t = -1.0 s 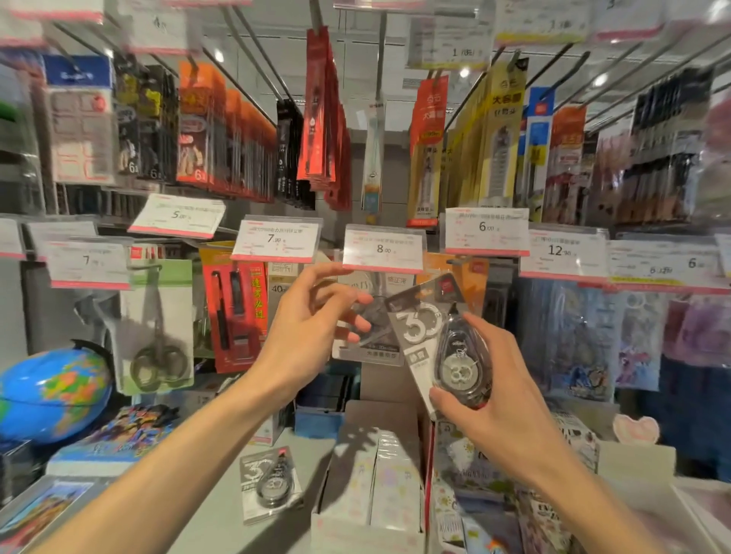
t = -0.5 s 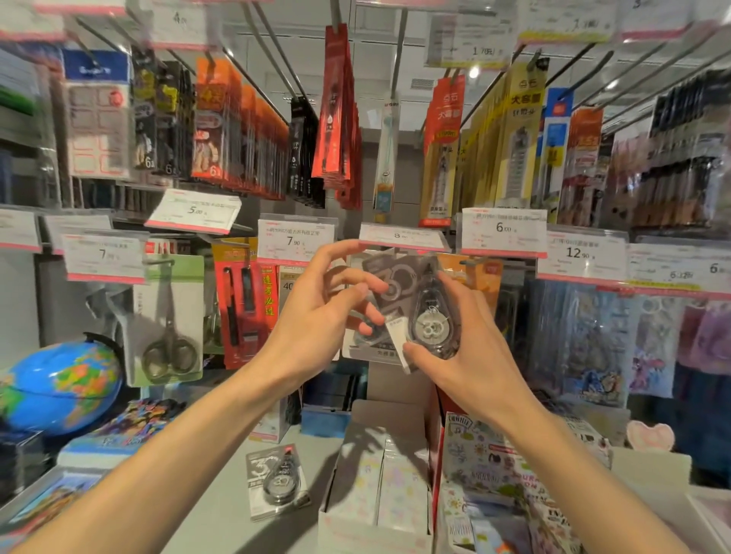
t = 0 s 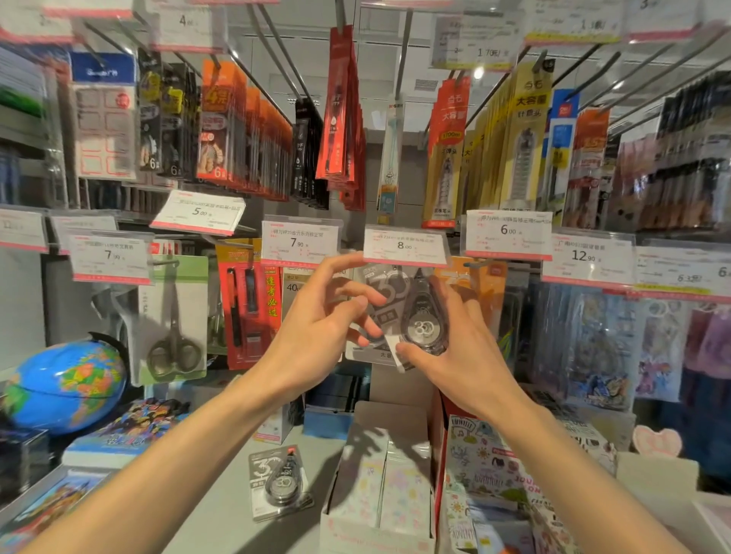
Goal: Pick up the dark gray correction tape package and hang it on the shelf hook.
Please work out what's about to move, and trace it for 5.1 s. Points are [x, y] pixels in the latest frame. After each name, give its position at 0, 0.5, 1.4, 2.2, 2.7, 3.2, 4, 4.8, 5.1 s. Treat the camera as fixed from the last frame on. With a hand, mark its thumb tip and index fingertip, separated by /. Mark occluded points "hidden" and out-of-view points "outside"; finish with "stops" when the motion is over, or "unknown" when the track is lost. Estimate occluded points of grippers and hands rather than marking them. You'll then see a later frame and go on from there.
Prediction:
dark gray correction tape package: [409, 316] [394, 314] [375, 313] stops
dark gray correction tape package: [279, 482] [279, 482] [279, 482] [279, 482] [274, 479] [274, 462] [308, 458] [451, 355] [431, 336]
left hand: [357, 298]/[367, 261] [370, 339]/[363, 301] [361, 362]/[362, 311] [240, 457]/[253, 449] [251, 464]/[257, 463] [254, 435]/[262, 416] [287, 423]/[294, 408] [383, 294]/[383, 260] [366, 279]/[379, 242]
right hand: [397, 344]/[437, 271] [398, 351]/[417, 310] [397, 382]/[412, 321] [283, 462]/[304, 428] [254, 485]/[274, 470] [257, 478]/[295, 428] [320, 468]/[334, 438] [476, 356]/[483, 323] [449, 332]/[459, 301]

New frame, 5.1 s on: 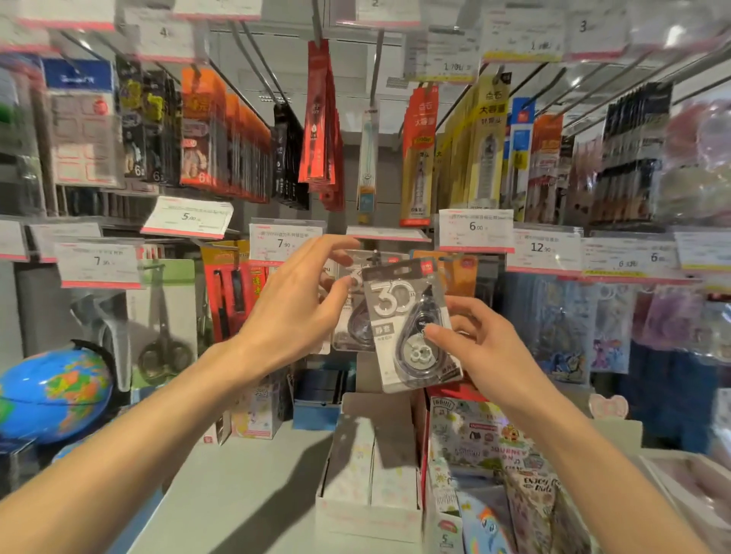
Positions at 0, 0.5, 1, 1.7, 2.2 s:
dark gray correction tape package: [411, 324] [385, 301] [376, 309] [371, 310] [365, 310]
white price tag marked 8: [388, 234] [388, 233] [382, 251] stops
left hand: [351, 275]/[361, 241] [337, 276]/[353, 239] [339, 307]/[349, 270] [347, 325]/[345, 281] [335, 329]/[335, 287]
right hand: [427, 319]/[435, 292] [398, 299]/[412, 286] [386, 302]/[409, 281] [378, 316]/[399, 279] [379, 335]/[393, 293]

